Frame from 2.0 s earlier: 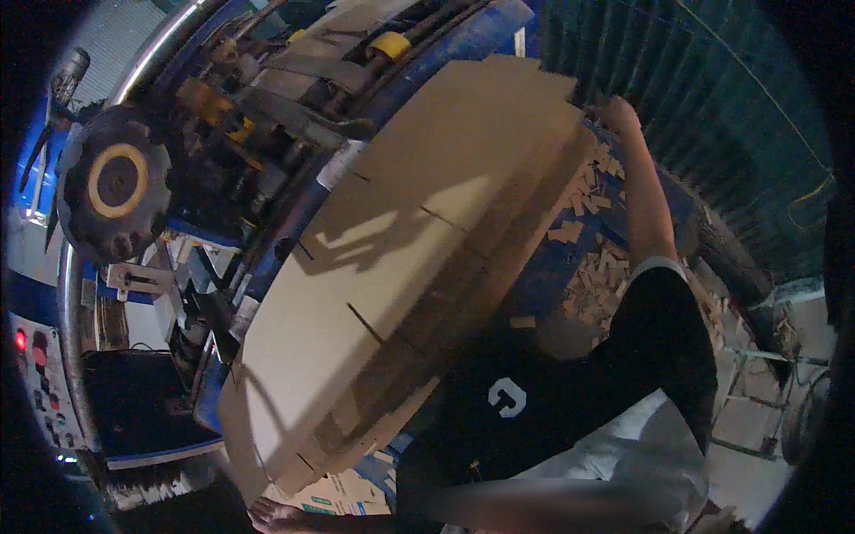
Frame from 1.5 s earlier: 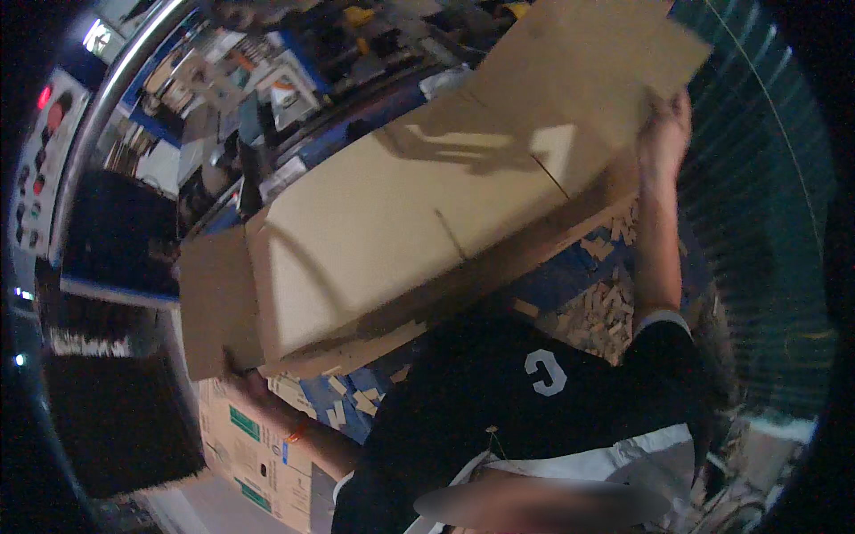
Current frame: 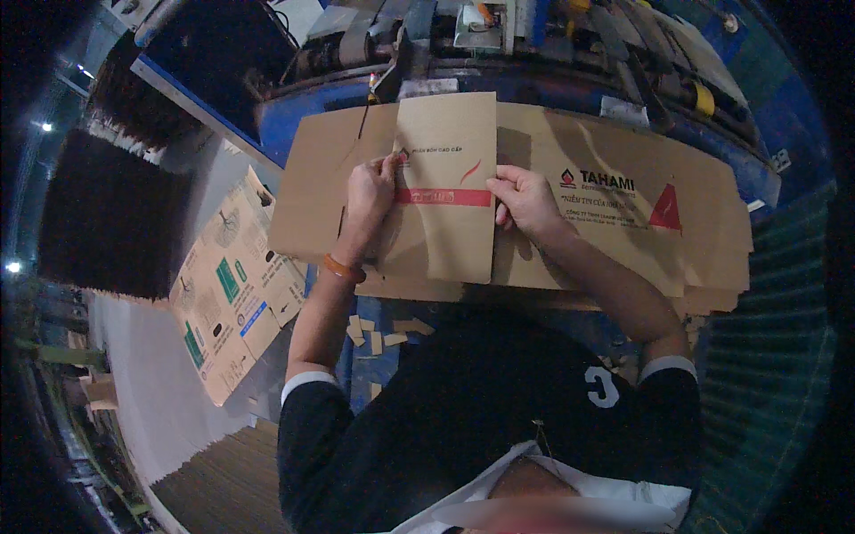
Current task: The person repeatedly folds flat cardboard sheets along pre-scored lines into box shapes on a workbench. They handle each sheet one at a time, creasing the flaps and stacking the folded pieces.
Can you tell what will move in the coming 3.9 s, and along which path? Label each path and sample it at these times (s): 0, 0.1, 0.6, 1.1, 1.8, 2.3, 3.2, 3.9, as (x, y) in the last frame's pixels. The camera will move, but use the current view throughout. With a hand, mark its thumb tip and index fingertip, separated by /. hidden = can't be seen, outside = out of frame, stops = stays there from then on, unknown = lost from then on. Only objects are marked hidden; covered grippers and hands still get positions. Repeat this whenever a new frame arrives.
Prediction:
printed brown cardboard box blank: (521, 194) (522, 194) (532, 201) (542, 198) (542, 84) hidden hidden hidden
printed brown cardboard box blank: (318, 180) (318, 180) (318, 180) (318, 180) (318, 180) (548, 194) (508, 214) (534, 209)
left hand: (390, 157)/(391, 163) (390, 157)/(393, 162) (392, 165)/(392, 169) (435, 242)/(419, 174) (422, 101)/(422, 64) (291, 224)/(265, 230) (307, 240)/(299, 224) (431, 274)/(452, 237)
right hand: (489, 181)/(482, 184) (484, 183)/(480, 186) (505, 180)/(509, 174) (592, 285)/(609, 229) (621, 158)/(623, 137) (700, 249)/(728, 250) (655, 311)/(674, 289) (552, 281)/(555, 258)

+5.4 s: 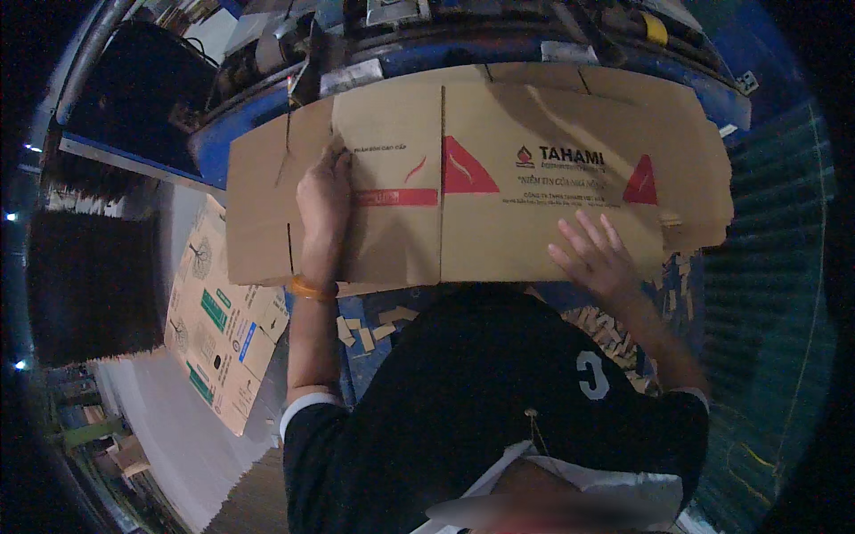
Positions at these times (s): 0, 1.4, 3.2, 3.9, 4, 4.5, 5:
printed brown cardboard box blank: (488, 183) (467, 86) hidden hidden hidden hidden hidden
printed brown cardboard box blank: (265, 200) (265, 200) (459, 173) (472, 178) (477, 178) (469, 169) (481, 155)
left hand: (340, 156)/(335, 152) (368, 143)/(364, 99) (338, 276)/(357, 245) (290, 185)/(288, 182) (287, 173)/(290, 175) (315, 153)/(314, 156) (357, 223)/(347, 175)
right hand: (569, 265)/(553, 246) (548, 146)/(528, 121) (535, 261)/(525, 246) (625, 134)/(623, 133) (627, 129)/(624, 128) (621, 126)/(625, 121) (619, 232)/(634, 187)

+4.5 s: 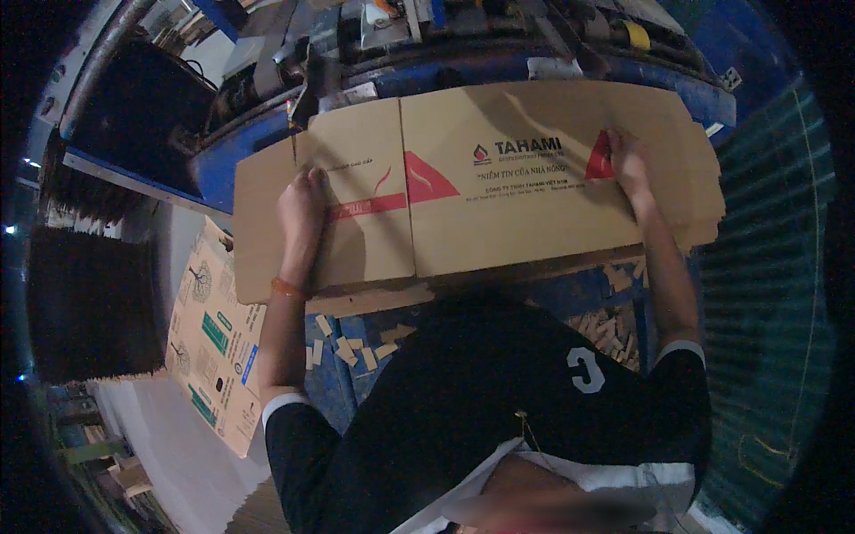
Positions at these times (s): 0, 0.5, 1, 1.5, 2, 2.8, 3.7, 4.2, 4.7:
printed brown cardboard box blank: (461, 183) (471, 167) (456, 93) hidden hidden hidden hidden hidden hidden
printed brown cardboard box blank: (261, 214) (261, 214) (261, 214) (261, 214) (520, 171) (452, 197) (456, 190) (459, 175) (463, 177)
left hand: (315, 172)/(314, 175) (357, 235)/(346, 189) (329, 148)/(330, 103) (258, 216)/(214, 228) (226, 264)/(205, 282) (278, 277)/(263, 259) (297, 189)/(294, 178) (319, 159)/(314, 162) (339, 177)/(318, 155)
right hand: (603, 131)/(607, 127) (607, 232)/(619, 188) (580, 140)/(570, 113) (643, 161)/(662, 148) (712, 187)/(723, 191) (512, 260)/(497, 237) (605, 149)/(607, 145) (610, 135)/(611, 132) (581, 195)/(589, 147)

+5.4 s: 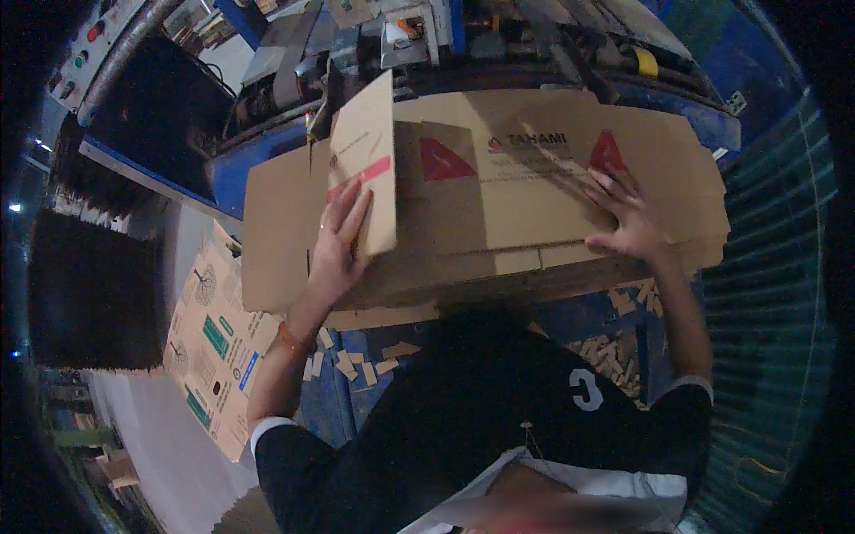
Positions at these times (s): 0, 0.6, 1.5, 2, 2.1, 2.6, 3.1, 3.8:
printed brown cardboard box blank: (481, 174) (476, 85) hidden hidden hidden hidden hidden hidden
printed brown cardboard box blank: (277, 227) (277, 227) (498, 175) (481, 190) (484, 202) (487, 209) (503, 209) (484, 196)
left hand: (373, 245)/(374, 192) (393, 126)/(362, 82) (197, 251)/(164, 271) (237, 259)/(231, 246) (263, 275)/(251, 259) (386, 289)/(418, 253) (367, 243)/(347, 198) (370, 234)/(344, 193)
right hand: (587, 239)/(585, 186) (547, 125)/(549, 102) (709, 200)/(728, 200) (737, 201)/(751, 191) (706, 233)/(724, 215) (552, 289)/(534, 273) (641, 181)/(642, 181) (614, 181)/(616, 160)

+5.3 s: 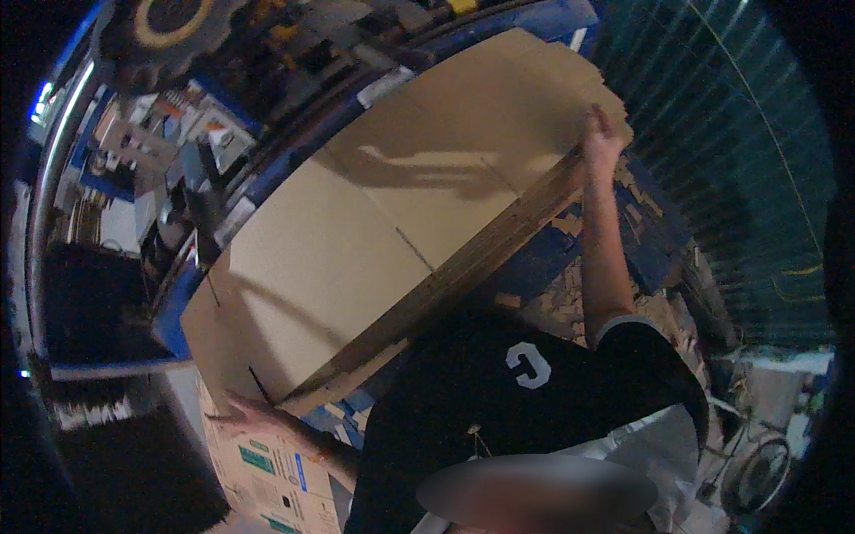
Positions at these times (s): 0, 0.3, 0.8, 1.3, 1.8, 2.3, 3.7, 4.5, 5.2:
printed brown cardboard box blank: (394, 214) (365, 208) (397, 237) (380, 234) (319, 158) (312, 142) hidden hidden hidden
printed brown cardboard box blank: hidden hidden (225, 360) (225, 360) (225, 360) (225, 360) (396, 199) (332, 236) (376, 247)
left hand: (219, 392)/(204, 420) (206, 417)/(203, 426) (315, 382)/(299, 352) (314, 361)/(314, 323) (249, 285)/(227, 251) (245, 276)/(230, 239) (227, 393)/(218, 410) (211, 452)/(208, 432) (331, 360)/(334, 331)
right hand: (582, 115)/(597, 107) (586, 70)/(610, 62) (480, 285)/(457, 279) (488, 263)/(454, 214) (412, 150)/(400, 115) (387, 141)/(377, 126) (590, 121)/(601, 123) (582, 44)/(589, 30) (457, 298)/(429, 276)

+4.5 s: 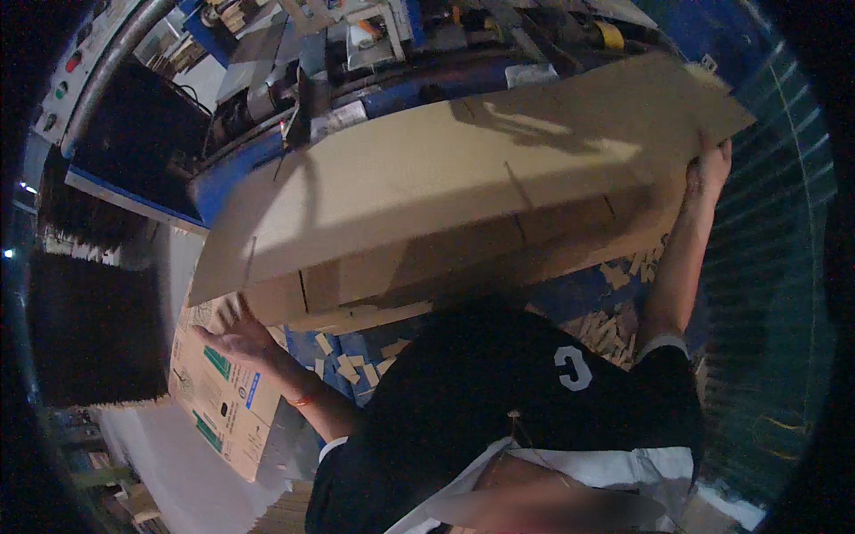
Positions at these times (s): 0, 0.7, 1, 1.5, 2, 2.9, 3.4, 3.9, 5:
printed brown cardboard box blank: (454, 167) (462, 205) (463, 203) (455, 194) (439, 198) (453, 195) (444, 174) (421, 78) hidden
printed brown cardboard box blank: hidden (267, 245) (267, 245) (267, 245) (267, 245) (267, 245) (267, 245) (267, 245) (443, 167)
left hand: (196, 325)/(202, 304) (373, 286)/(392, 260) (377, 287)/(394, 259) (369, 290)/(394, 259) (311, 224)/(303, 214) (326, 190)/(318, 195) (353, 243)/(358, 197) (343, 109)/(328, 75) (201, 293)/(192, 287)
right hand: (704, 126)/(713, 118) (520, 282)/(508, 250) (508, 279)/(500, 237) (487, 255)/(479, 207) (395, 194)/(398, 203) (450, 262)/(447, 232) (551, 243)/(553, 179) (523, 106)/(525, 81) (694, 163)/(710, 164)

